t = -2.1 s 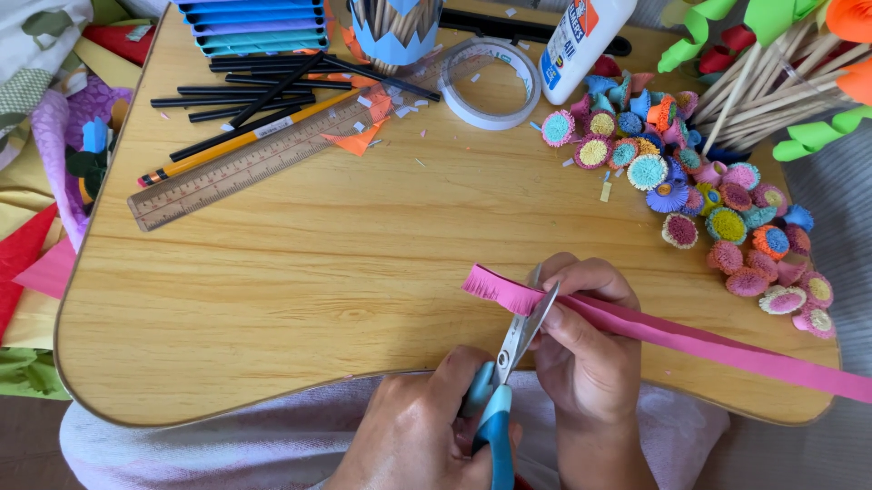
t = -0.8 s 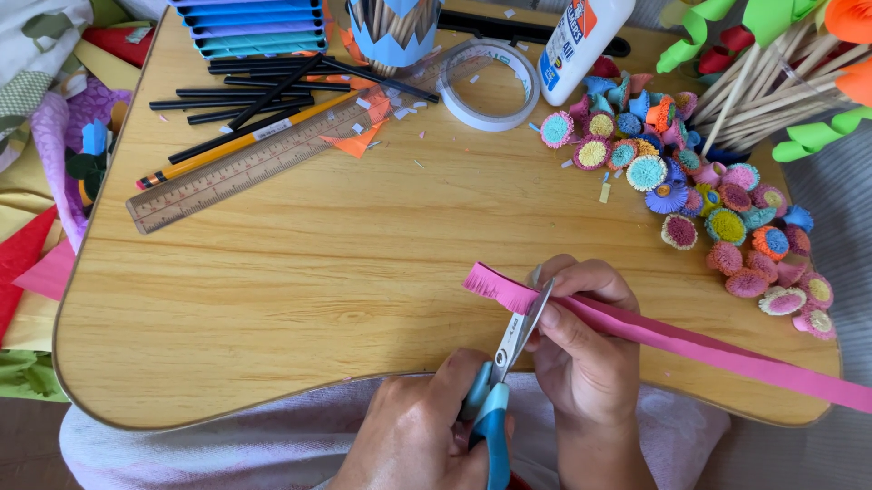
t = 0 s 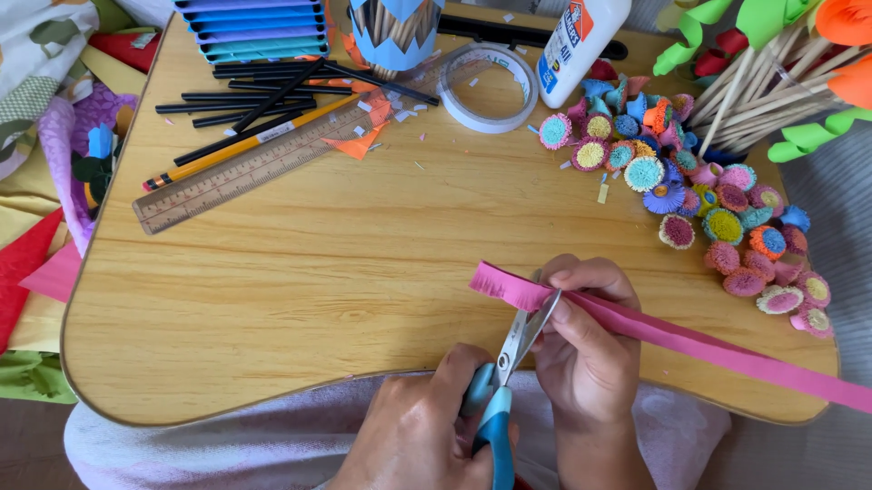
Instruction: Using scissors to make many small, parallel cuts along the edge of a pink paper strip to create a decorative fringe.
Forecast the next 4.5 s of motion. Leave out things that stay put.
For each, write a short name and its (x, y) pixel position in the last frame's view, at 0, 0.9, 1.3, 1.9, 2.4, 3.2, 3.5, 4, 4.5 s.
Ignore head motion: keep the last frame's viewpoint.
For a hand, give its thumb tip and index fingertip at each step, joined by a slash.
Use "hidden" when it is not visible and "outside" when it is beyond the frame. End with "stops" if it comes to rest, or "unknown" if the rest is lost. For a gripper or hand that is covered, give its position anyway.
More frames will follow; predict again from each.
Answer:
blue-handled scissors: (501, 372) (497, 364) (494, 369) (491, 368) (477, 159) (504, 138) stops
long pink paper strip: (670, 336) (667, 336) (664, 332) (686, 314) (726, 129) (675, 91) (669, 94) stops
left hand: (483, 435)/(492, 380) (482, 432)/(488, 388) (495, 431)/(492, 382) (501, 448)/(487, 408) (492, 230)/(473, 180) (484, 201)/(492, 154) (482, 202)/(493, 157) (473, 206)/(489, 164) (480, 201)/(488, 163)
right hand: (558, 304)/(560, 288) (545, 304)/(549, 289) (543, 309)/(550, 293) (565, 280)/(575, 259) (598, 91)/(615, 69) (550, 79)/(563, 56) (548, 83)/(561, 59) stops

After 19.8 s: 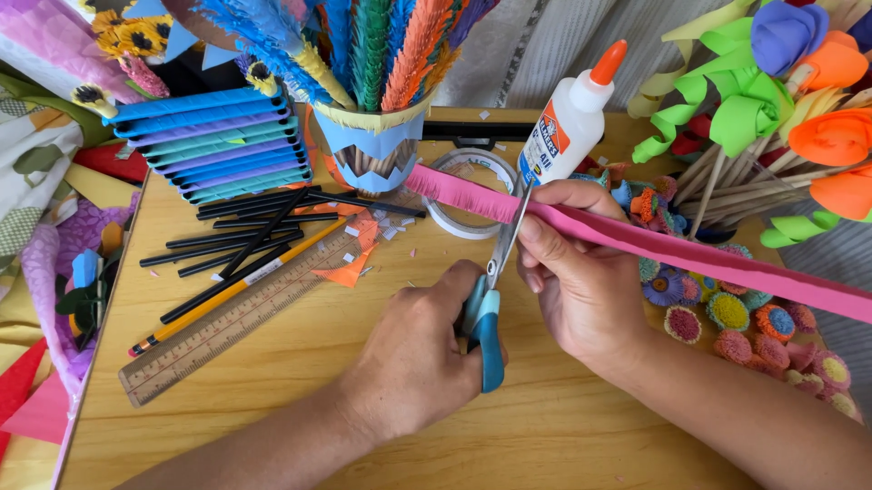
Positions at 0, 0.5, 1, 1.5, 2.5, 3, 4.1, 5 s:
left hand: (479, 345)/(478, 313) (479, 346)/(475, 318) (472, 342)/(473, 316) (463, 342)/(473, 311) (460, 341)/(475, 301) (468, 343)/(474, 311) stops

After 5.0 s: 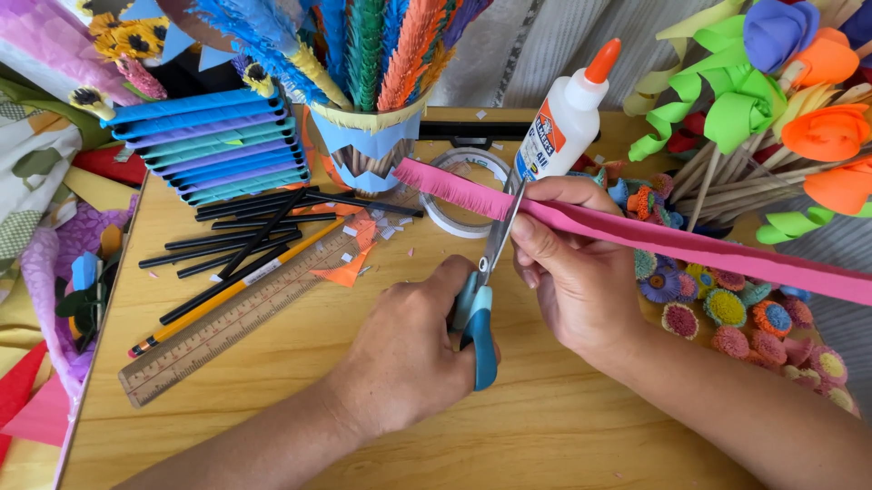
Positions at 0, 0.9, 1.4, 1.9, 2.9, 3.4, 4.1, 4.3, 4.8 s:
left hand: (471, 340)/(469, 307) (466, 340)/(464, 309) (467, 339)/(465, 311) (467, 343)/(464, 312) (462, 342)/(462, 312) (463, 343)/(456, 319) (446, 339)/(455, 309) (458, 343)/(458, 313) (464, 344)/(459, 318)

